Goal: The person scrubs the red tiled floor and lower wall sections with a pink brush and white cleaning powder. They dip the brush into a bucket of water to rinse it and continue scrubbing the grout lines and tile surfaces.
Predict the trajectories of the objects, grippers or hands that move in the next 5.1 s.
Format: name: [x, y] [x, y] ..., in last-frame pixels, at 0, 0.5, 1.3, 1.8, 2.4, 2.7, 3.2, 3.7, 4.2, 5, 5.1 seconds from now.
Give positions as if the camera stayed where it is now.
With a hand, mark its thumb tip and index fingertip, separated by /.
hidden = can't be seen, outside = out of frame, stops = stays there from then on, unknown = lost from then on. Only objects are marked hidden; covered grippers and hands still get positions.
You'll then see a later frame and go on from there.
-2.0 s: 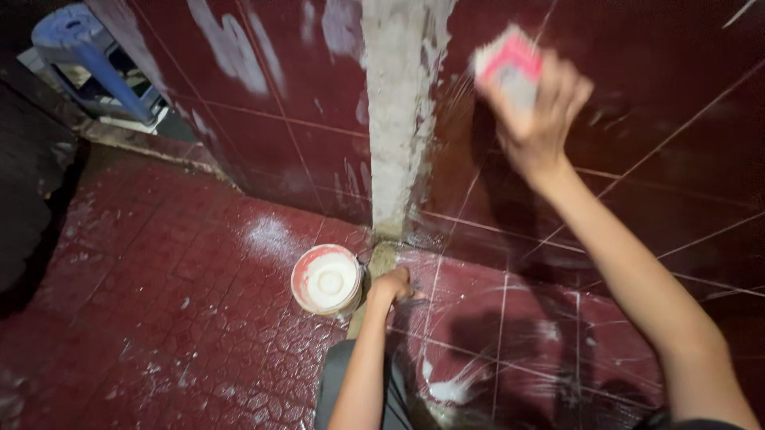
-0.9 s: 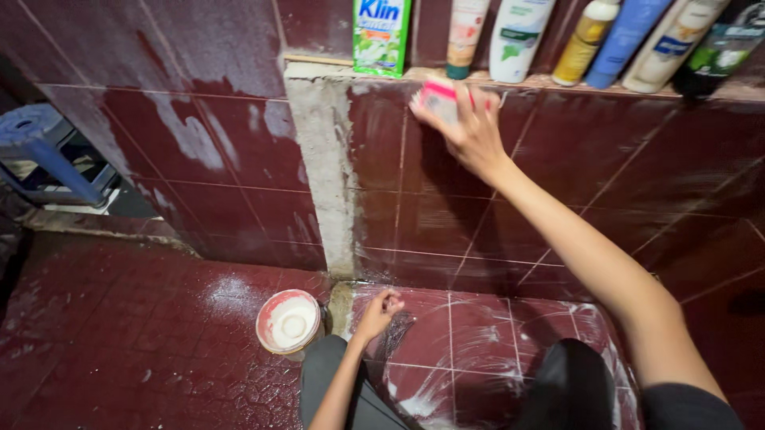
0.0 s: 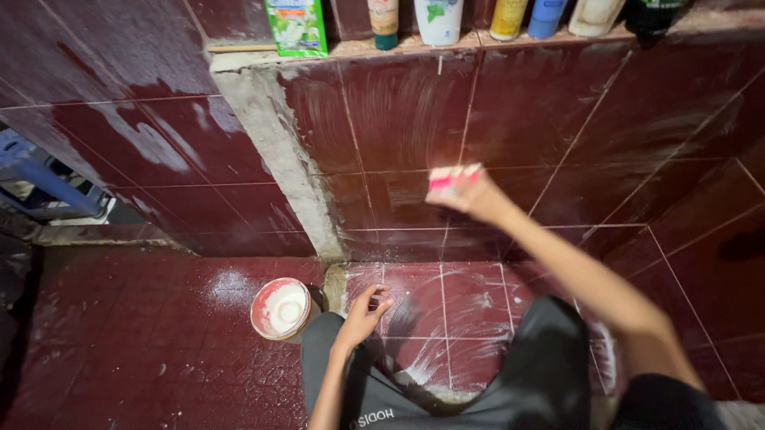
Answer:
pink scrub brush: [452, 182] [472, 212] [572, 149] [420, 237] [450, 187] [524, 158] [475, 182] [482, 222] [456, 229] [514, 153] [494, 135]
left hand: [391, 303]/[388, 290] [407, 313]/[404, 298] [398, 321]/[395, 308] [400, 333]/[395, 317] [439, 311]/[439, 298] [424, 333]/[425, 321] [412, 329]/[408, 315] [417, 322]/[412, 307] [426, 321]/[419, 300] [406, 326]/[398, 304] [409, 326]/[400, 307]
right hand: [452, 194]/[428, 199] [471, 222]/[445, 226] [562, 166]/[544, 154] [429, 246]/[409, 245] [448, 202]/[443, 196] [516, 169]/[502, 165] [469, 197]/[450, 197] [478, 237]/[457, 238] [462, 242]/[436, 241] [498, 176]/[494, 165] [471, 166]/[469, 155]

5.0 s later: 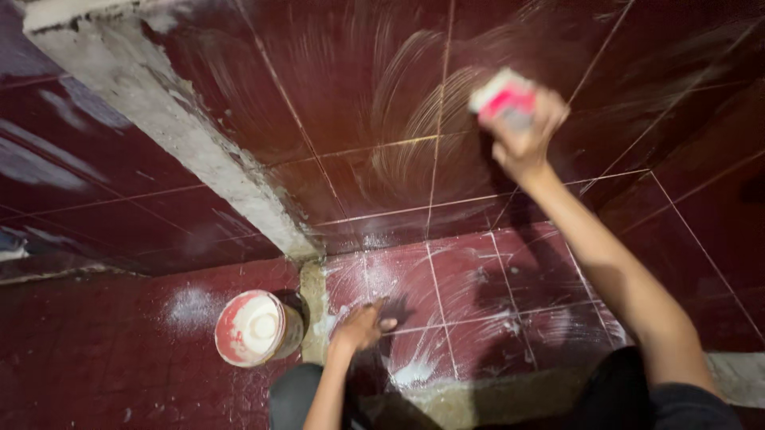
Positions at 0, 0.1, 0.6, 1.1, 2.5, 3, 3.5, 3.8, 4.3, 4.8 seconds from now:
pink scrub brush: [504, 99] [478, 78] [512, 66] [502, 117] [419, 206] [375, 234] [290, 205] [432, 215] [641, 79] outside
left hand: [396, 318]/[385, 292] [399, 318]/[388, 295] [399, 313]/[389, 290] [398, 305]/[388, 279] [364, 328]/[350, 304] [363, 326]/[349, 307] [360, 319]/[349, 308] [359, 320]/[346, 305] [434, 221]/[417, 182] [428, 99]/[444, 31]
right hand: [486, 132]/[480, 118] [452, 124]/[448, 109] [503, 106]/[498, 85] [488, 137]/[481, 130] [424, 221]/[399, 224] [382, 245]/[359, 247] [305, 219]/[280, 224] [439, 229]/[416, 230] [605, 108]/[652, 77] outside

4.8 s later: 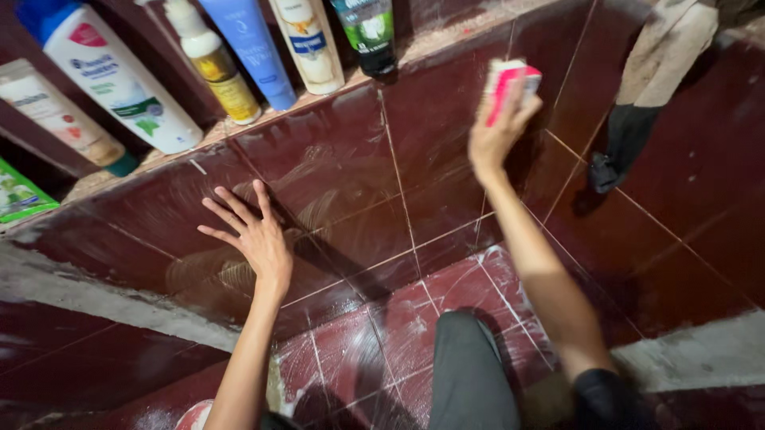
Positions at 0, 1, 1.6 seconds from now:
pink scrub brush: [509, 88] [533, 185] [595, 200]
left hand: [272, 223]/[256, 182] [367, 273]/[344, 244] [376, 346]/[366, 318]
right hand: [475, 106]/[501, 83] [513, 189]/[521, 181] [592, 233]/[590, 213]

